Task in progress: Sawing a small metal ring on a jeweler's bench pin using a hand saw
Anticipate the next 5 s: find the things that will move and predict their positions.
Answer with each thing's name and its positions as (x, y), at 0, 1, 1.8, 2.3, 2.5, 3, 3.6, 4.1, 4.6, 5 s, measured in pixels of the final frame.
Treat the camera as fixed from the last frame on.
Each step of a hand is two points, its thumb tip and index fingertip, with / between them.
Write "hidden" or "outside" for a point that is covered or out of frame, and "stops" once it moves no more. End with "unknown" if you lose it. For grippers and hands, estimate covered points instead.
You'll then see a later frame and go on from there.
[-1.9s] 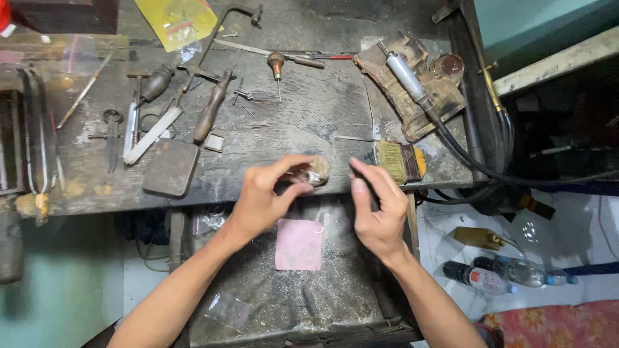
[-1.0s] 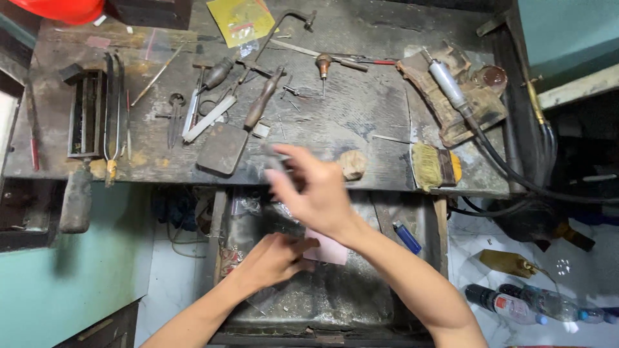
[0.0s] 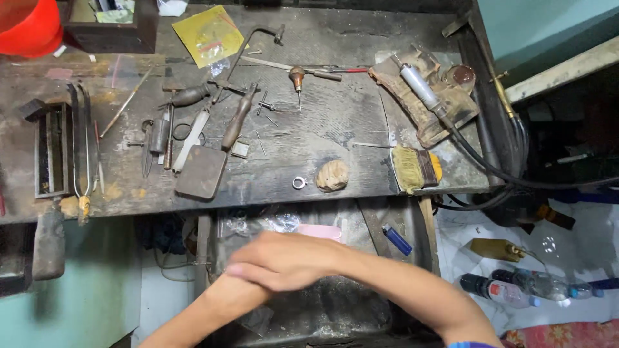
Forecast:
small silver ring: (299, 183) (299, 183) (299, 183) (299, 183) (299, 183) (299, 183) (299, 183) (299, 183) (318, 176) (320, 180)
jeweler's hand saw: (242, 85) (257, 74) (404, 248) (425, 213) (418, 209) (390, 202) (339, 216) (368, 210) (384, 204) (381, 202)
white translucent stick: (192, 140) (192, 140) (192, 140) (192, 140) (203, 123) (227, 136) (317, 215) (177, 129) (213, 131) (213, 131)
left hand: (287, 272)/(319, 254) (249, 115)/(239, 105) (367, 271)/(375, 273) (206, 150)/(218, 128) (207, 131)/(190, 123) (243, 148)/(240, 149) (321, 223)/(328, 223) (226, 120)/(221, 101) (323, 181)/(320, 171) (327, 184)/(323, 178)
right hand: (230, 273)/(249, 280) (351, 271)/(346, 261) (349, 282)/(356, 250) (386, 255)/(406, 225) (385, 253)/(402, 223) (368, 255)/(383, 224) (346, 265)/(350, 242) (366, 260)/(377, 240) (376, 255)/(387, 231) (371, 255)/(381, 228)

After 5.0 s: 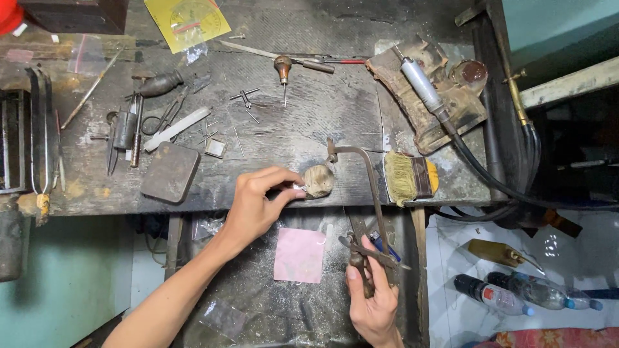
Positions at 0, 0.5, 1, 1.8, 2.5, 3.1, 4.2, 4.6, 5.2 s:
jeweler's hand saw: (366, 215) (327, 201) (318, 193) (303, 197) (302, 195) (301, 196) (304, 194) (307, 209) (305, 194)
left hand: (306, 192)/(302, 185) (304, 191)/(305, 183) (300, 189)/(302, 181) stops
right hand: (351, 271)/(364, 241) (330, 251)/(332, 232) (329, 238)/(333, 222) (324, 238)/(321, 215) (322, 237)/(319, 214) (319, 239)/(318, 216) (318, 238)/(319, 215) (320, 256)/(321, 233) (316, 242)/(318, 216)

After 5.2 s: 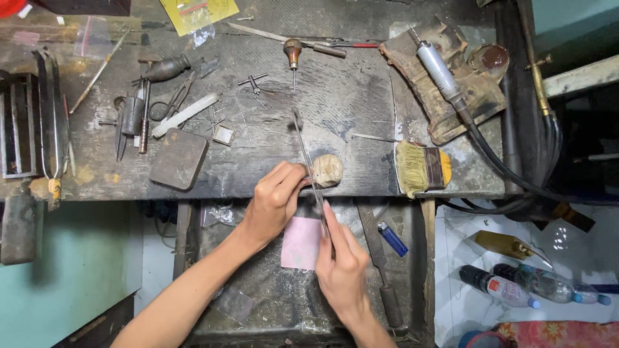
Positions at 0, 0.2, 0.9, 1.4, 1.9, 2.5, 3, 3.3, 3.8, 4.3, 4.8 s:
jeweler's hand saw: (314, 184) (318, 208) (317, 201) (313, 188) (319, 209) (315, 194) (320, 212) (318, 214) (314, 193) (314, 204) (319, 208)
right hand: (325, 232)/(328, 207) (331, 258)/(333, 234) (330, 251)/(332, 226) (332, 236)/(329, 212) (328, 260)/(334, 236) (326, 245)/(329, 218) (333, 266)/(337, 239) (332, 267)/(335, 243) (327, 242)/(329, 217) (328, 255)/(330, 228) (333, 260)/(335, 232)

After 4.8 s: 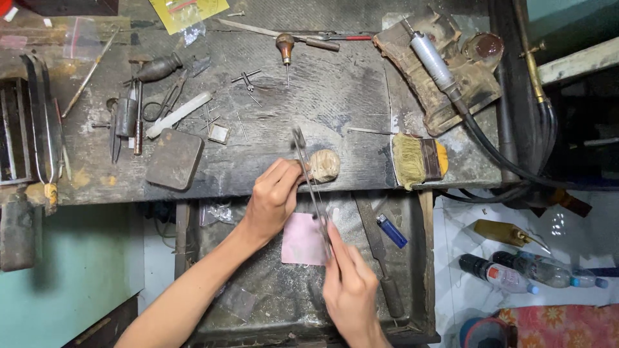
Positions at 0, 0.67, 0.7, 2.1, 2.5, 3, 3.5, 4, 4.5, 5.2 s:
jeweler's hand saw: (316, 203) (317, 207) (314, 201) (365, 205) (370, 204) (354, 197) (330, 190) (305, 183) stops
right hand: (332, 254)/(333, 227) (333, 255)/(332, 228) (331, 250)/(331, 223) (365, 257)/(361, 252) (368, 258)/(367, 248) (355, 249)/(350, 255) (339, 238)/(342, 220) (324, 223)/(325, 202) stops

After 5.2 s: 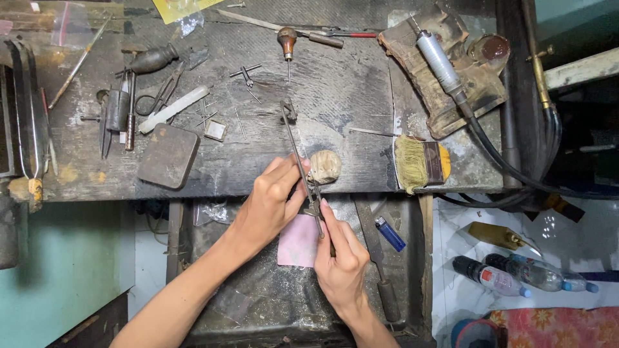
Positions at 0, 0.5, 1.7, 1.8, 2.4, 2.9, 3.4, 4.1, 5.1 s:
jeweler's hand saw: (307, 182) (307, 180) (303, 184) (302, 184) (301, 185) (301, 186) (311, 206) (314, 183) (320, 202)
left hand: (307, 178)/(307, 175) (306, 178)/(305, 179) (298, 183)/(308, 160) (299, 182)/(308, 162) (295, 183)/(307, 160) (295, 184)/(307, 161) (306, 180)/(309, 163) (307, 180)/(305, 182) (307, 180)/(307, 172)
right hand: (325, 227)/(324, 205) (325, 228)/(325, 204) (322, 227)/(322, 205) (322, 228)/(323, 206) (323, 228)/(322, 206) (322, 229)/(322, 208) (327, 253)/(330, 233) (325, 229)/(327, 207) (325, 250)/(332, 234)

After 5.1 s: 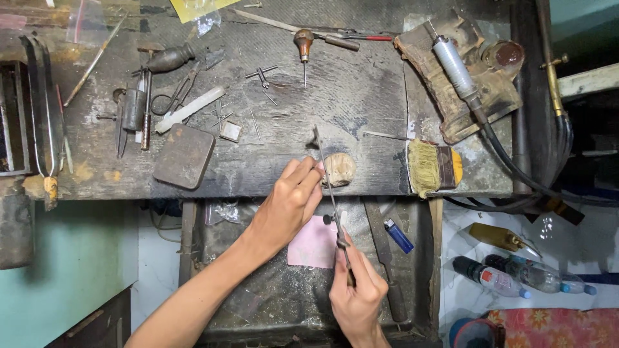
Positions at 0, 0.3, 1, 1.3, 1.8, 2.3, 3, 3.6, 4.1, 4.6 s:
jeweler's hand saw: (334, 206) (334, 213) (333, 212) (330, 207) (330, 199) (327, 202) (327, 210) (325, 195) (325, 206) (328, 204)
left hand: (322, 184)/(323, 176) (322, 185)/(319, 185) (322, 183)/(316, 190) (323, 183)/(319, 191) (324, 183)/(316, 194) (325, 185)/(317, 194) (323, 186)/(327, 171) (323, 186)/(317, 191) (323, 185)/(325, 179) (324, 182)/(319, 188)
right hand: (339, 254)/(345, 238) (340, 260)/(345, 239) (341, 266)/(347, 242) (340, 260)/(341, 234) (340, 251)/(343, 225) (340, 258)/(344, 230) (342, 264)/(347, 236) (341, 246)/(342, 218) (345, 257)/(346, 229) (350, 257)/(348, 230)

